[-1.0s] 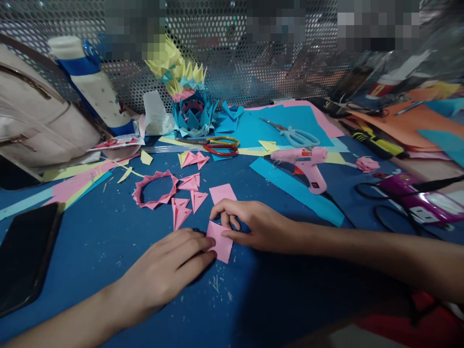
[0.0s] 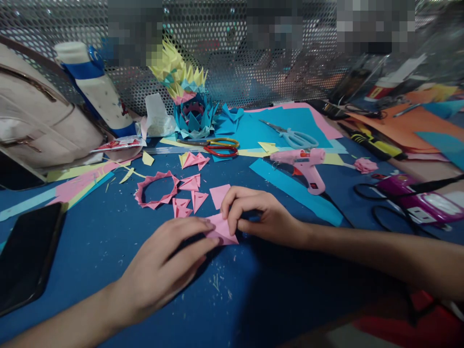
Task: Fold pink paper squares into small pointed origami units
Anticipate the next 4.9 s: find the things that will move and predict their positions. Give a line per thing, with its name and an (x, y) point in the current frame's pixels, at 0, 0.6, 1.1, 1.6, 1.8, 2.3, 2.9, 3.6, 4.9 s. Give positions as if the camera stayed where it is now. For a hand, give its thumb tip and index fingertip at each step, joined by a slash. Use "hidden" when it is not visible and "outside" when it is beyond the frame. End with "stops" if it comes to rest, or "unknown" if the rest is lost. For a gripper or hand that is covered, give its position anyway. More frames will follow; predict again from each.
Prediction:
folded pink paper square: (221, 230) (215, 239) (216, 242) (214, 249) (215, 251) (215, 252) (217, 253) (225, 252) (227, 243)
left hand: (198, 254)/(216, 240) (216, 244)/(213, 244) (220, 245)/(213, 242) (215, 238)/(215, 235) (214, 237)/(216, 239) (214, 237)/(215, 246) (202, 217)/(201, 220) (218, 236)/(212, 240) (207, 225)/(210, 219)
right hand: (230, 221)/(232, 236) (218, 235)/(217, 234) (212, 242)/(217, 232) (216, 246)/(223, 244) (218, 250)/(227, 246) (217, 251)/(227, 248) (217, 251)/(227, 249) (219, 245)/(222, 240) (214, 252)/(216, 231)

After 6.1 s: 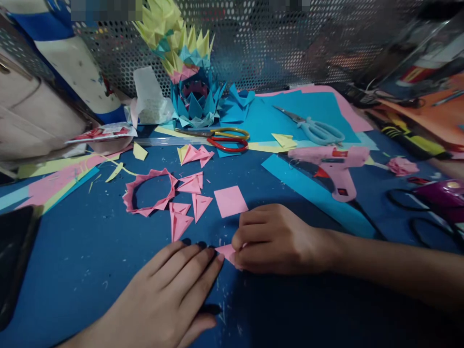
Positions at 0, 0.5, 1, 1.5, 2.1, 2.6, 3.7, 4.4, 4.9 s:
folded pink paper square: (229, 253) (231, 252) (232, 254) (232, 255) (233, 256) (231, 256) (235, 261) (239, 259) (231, 269)
left hand: (220, 309)/(225, 261) (224, 304)/(224, 256) (218, 305)/(225, 254) (218, 303)/(223, 255) (218, 301)/(224, 255) (222, 298)/(219, 253) (224, 313)/(235, 270) (218, 305)/(235, 272) (204, 303)/(219, 290)
right hand: (237, 264)/(242, 260) (238, 265)/(241, 260) (242, 274)/(245, 265) (243, 272)/(246, 266) (247, 276)/(248, 268) (247, 275)/(249, 268) (243, 266)/(231, 253) (261, 242)/(272, 242) (248, 258)/(252, 260)

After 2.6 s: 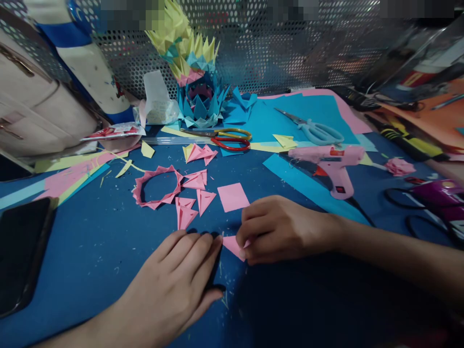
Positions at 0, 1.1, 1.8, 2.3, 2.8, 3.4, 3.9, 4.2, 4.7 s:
folded pink paper square: (234, 246) (237, 251) (241, 248) (234, 257) (241, 265) (235, 270) (245, 285) (248, 281) (240, 279)
left hand: (225, 281)/(223, 243) (227, 296)/(238, 259) (222, 289)/(238, 260) (209, 285)/(223, 276) (218, 309)/(231, 294) (224, 287)/(223, 265) (242, 306)/(239, 288) (219, 275)/(233, 282) (215, 291)/(238, 284)
right hand: (248, 263)/(250, 257) (245, 254)/(234, 244) (262, 233)/(272, 234) (250, 249)/(254, 249) (244, 239)/(242, 238) (246, 268)/(245, 258) (243, 270)/(240, 269) (245, 296)/(241, 271) (253, 282)/(245, 278)

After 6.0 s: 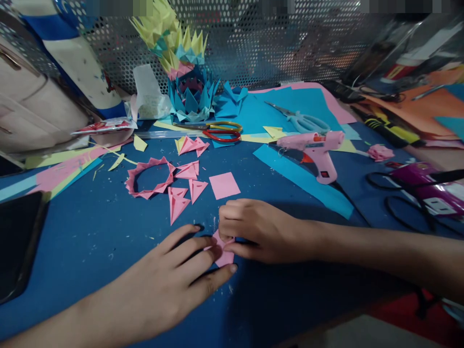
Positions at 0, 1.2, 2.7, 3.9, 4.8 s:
left hand: (209, 282)/(238, 265) (208, 281)/(233, 269) (207, 291)/(231, 270) (199, 290)/(232, 272) (201, 283)/(232, 268)
right hand: (223, 244)/(227, 243) (221, 245)/(225, 244) (220, 246)/(225, 242) (248, 249)/(235, 239) (224, 241)/(233, 235)

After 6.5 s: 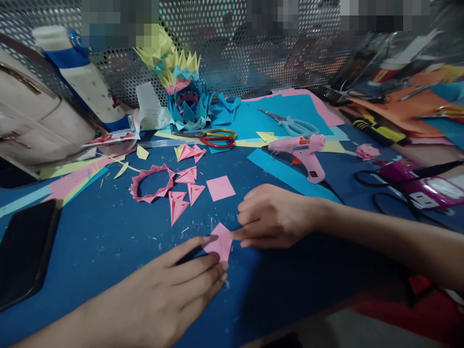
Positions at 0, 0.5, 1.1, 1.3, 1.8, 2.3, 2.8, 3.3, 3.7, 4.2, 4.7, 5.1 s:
left hand: (207, 301)/(230, 281) (200, 299)/(218, 280) (197, 289)/(214, 271) (197, 287)/(214, 270) (195, 287)/(214, 269) (198, 282)/(214, 266) (194, 284)/(218, 267) (192, 293)/(224, 269) (192, 294)/(224, 270) (187, 306)/(215, 283) (190, 303)/(221, 279) (190, 305)/(221, 279)
right hand: (243, 245)/(235, 239) (242, 266)/(230, 257) (243, 282)/(228, 272) (245, 288)/(228, 274) (244, 262)/(232, 258) (243, 258)/(233, 254) (243, 258)/(233, 255) (243, 258)/(233, 257) (242, 261)/(230, 253) stops

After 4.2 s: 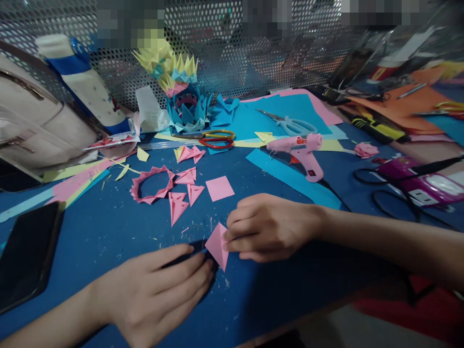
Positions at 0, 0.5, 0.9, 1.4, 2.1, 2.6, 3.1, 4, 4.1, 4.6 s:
left hand: (187, 304)/(215, 282) (190, 301)/(220, 277) (190, 303)/(221, 277) (185, 309)/(218, 283) (190, 309)/(221, 282) (192, 305)/(222, 280) (193, 301)/(221, 277) (196, 289)/(223, 266) (198, 292)/(223, 265) (206, 290)/(223, 260)

